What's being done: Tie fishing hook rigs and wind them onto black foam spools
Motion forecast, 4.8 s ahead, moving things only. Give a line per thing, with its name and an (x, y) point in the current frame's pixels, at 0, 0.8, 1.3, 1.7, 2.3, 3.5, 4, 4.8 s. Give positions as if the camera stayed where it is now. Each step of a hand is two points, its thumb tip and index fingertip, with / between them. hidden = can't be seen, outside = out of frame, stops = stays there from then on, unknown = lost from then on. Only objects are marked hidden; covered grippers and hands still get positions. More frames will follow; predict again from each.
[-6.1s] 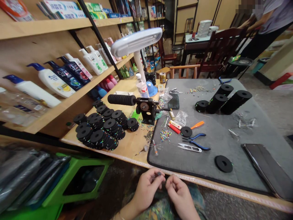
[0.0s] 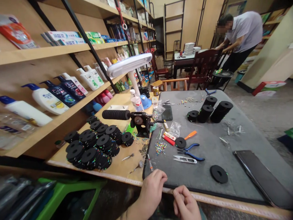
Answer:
left hand: (163, 177)/(167, 182) (165, 190)/(161, 195) (166, 191)/(162, 196) (166, 191)/(162, 195) (165, 191)/(163, 196) (164, 191)/(163, 196) (160, 194)/(165, 197) (159, 187)/(158, 197)
right hand: (175, 189)/(174, 198) (165, 196)/(166, 207) (165, 196)/(166, 207) (164, 195)/(166, 206) (164, 194)/(166, 205) (164, 193)/(165, 203) (163, 191)/(163, 198) (169, 199)/(167, 209)

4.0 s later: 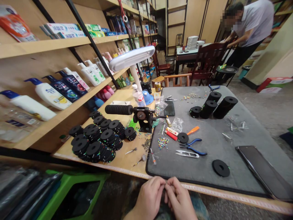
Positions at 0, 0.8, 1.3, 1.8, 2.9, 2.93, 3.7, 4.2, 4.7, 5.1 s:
bunch of grey line stoppers on wire loops: (132, 150) (132, 150) (132, 150) (132, 150) (132, 150) (132, 150) (132, 149) (159, 192) stops
left hand: (163, 186)/(167, 188) (162, 180)/(161, 189) (148, 170)/(147, 180) (154, 177)/(155, 187) (141, 167)/(143, 170) (140, 166)/(142, 167) (131, 151)/(134, 152) (161, 191)/(157, 194) (164, 194)/(160, 197) (164, 193)/(161, 195)
right hand: (166, 183)/(165, 189) (171, 191)/(170, 199) (186, 178)/(186, 184) (193, 180)/(188, 172) unknown

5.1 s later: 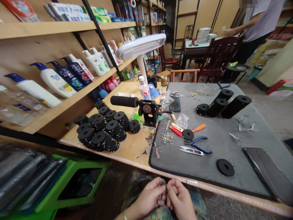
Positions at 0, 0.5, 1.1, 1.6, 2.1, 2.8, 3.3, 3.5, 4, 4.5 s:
right hand: (165, 183)/(167, 190) (168, 183)/(168, 191) (166, 185)/(168, 195) (167, 181)/(167, 191) (167, 181)/(165, 186) (170, 177)/(170, 183) (171, 178)/(170, 184) (171, 178)/(170, 184) (171, 178)/(171, 185) (168, 180)/(168, 185)

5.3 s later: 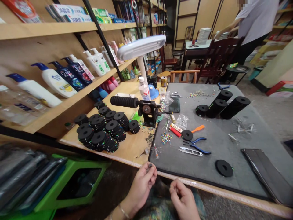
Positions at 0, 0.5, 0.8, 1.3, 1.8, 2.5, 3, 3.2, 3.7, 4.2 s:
bunch of grey line stoppers on wire loops: (149, 167) (157, 180) (155, 179) (153, 183) (153, 185) (131, 156) (130, 152) stops
left hand: (156, 167)/(154, 171) (167, 182)/(166, 181) (167, 178)/(164, 184) (164, 181)/(162, 188) (163, 184)/(162, 191) (137, 155)/(136, 153) (134, 153)/(133, 152) (133, 153)/(133, 153) stops
right hand: (168, 187)/(171, 195) (172, 186)/(173, 194) (171, 187)/(172, 195) (183, 176)/(178, 170) (165, 189)/(164, 196) (200, 179)/(199, 184) (214, 177)/(213, 182) (210, 170)/(209, 175) (191, 161)/(193, 165) (190, 156)/(191, 159)

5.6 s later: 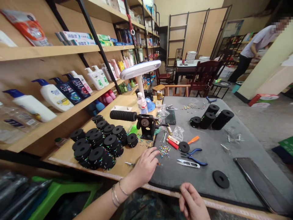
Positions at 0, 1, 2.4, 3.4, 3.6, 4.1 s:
bunch of orange line stoppers on wire loops: (158, 163) (167, 195) (160, 198) (161, 202) (162, 202) (162, 200)
left hand: (155, 163)/(159, 165) (172, 201)/(169, 202) (163, 201)/(162, 205) (163, 204)/(161, 210) (164, 205)/(162, 211) (166, 205)/(164, 207)
right hand: (181, 184)/(180, 191) (174, 194)/(172, 202) (166, 203)/(168, 215) (166, 198)/(165, 209) (166, 197)/(164, 205) (170, 193)/(170, 202)

